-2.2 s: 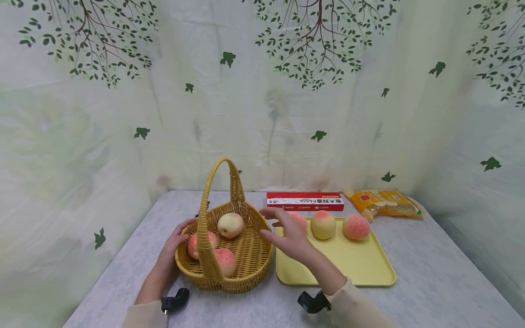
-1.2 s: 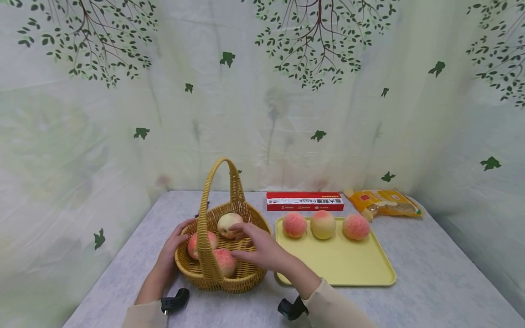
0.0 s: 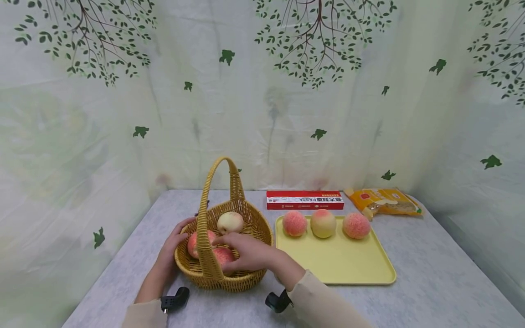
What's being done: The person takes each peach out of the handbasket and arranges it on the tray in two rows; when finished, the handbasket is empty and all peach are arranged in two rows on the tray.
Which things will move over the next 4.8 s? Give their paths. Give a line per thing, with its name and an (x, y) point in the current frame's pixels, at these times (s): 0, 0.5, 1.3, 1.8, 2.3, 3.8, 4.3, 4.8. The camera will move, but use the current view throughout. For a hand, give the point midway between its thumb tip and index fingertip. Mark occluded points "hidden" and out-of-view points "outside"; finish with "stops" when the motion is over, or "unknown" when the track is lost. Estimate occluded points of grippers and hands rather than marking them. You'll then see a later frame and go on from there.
pink and cream peach: (222, 261) (222, 260) (222, 260) (223, 259) (225, 252) (245, 239) (262, 239) (279, 239)
right hand: (209, 257) (209, 259) (213, 261) (214, 259) (213, 251) (237, 238) (255, 238) (270, 237)

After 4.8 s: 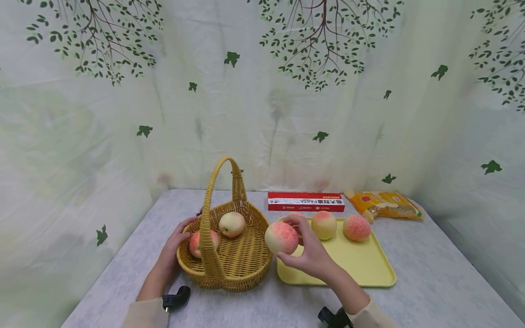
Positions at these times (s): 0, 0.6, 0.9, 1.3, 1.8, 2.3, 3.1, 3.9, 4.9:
pink and cream peach: (281, 239) (295, 244) (297, 249) (299, 252) stops
right hand: (272, 237) (284, 244) (286, 248) (288, 252) (288, 252) (283, 251) (284, 251) (286, 246) (285, 247)

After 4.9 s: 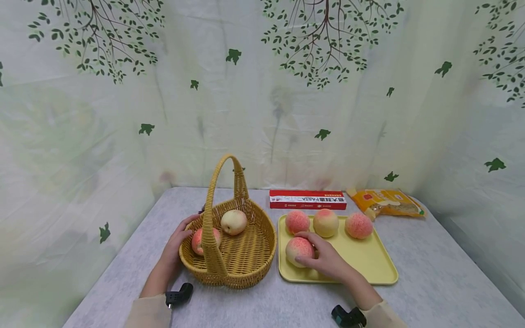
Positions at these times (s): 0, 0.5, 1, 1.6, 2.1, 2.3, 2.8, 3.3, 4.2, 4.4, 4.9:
right hand: (287, 245) (286, 241) (280, 231) (261, 220) (251, 214) (248, 213) (238, 215) (229, 215) (223, 220) stops

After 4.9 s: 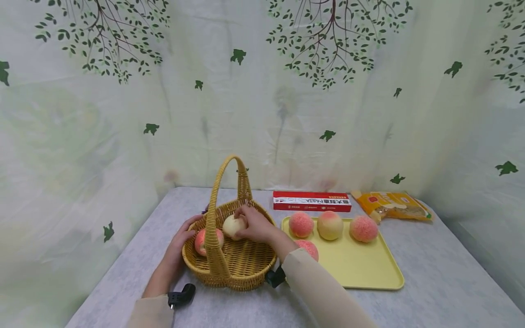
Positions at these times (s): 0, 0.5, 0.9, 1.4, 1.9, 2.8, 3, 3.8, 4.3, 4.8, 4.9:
pale peach with pink speckles: (235, 227) (234, 228) (234, 230) (234, 230) (240, 223) (268, 223) (278, 224) (303, 228) (319, 232) (334, 237) (335, 238)
right hand: (227, 226) (227, 224) (226, 227) (225, 228) (230, 222) (258, 221) (268, 221) (292, 224) (308, 227) (322, 231) (323, 233)

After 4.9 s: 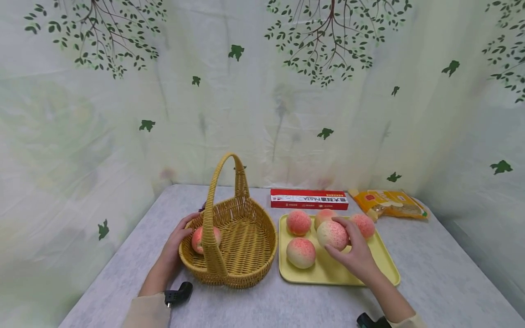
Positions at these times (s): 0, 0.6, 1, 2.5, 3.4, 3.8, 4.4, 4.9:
pale peach with pink speckles: (332, 236) (332, 248) (333, 252) stops
right hand: (320, 231) (320, 242) (319, 247) (317, 253) (319, 244) (318, 234) (299, 224) (274, 223)

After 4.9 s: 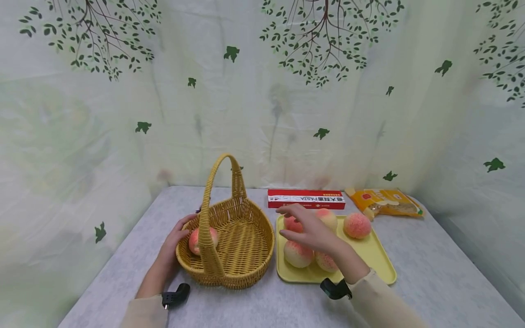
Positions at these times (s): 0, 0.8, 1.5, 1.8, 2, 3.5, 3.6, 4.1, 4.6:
reddish pink peach: (203, 241) (203, 241) (203, 241) (203, 241) (203, 241) (203, 240) (203, 240) (199, 252) (201, 257)
right hand: (270, 223) (250, 221) (227, 229) (220, 228) (215, 229) (196, 231) (195, 231) (195, 239) (192, 251)

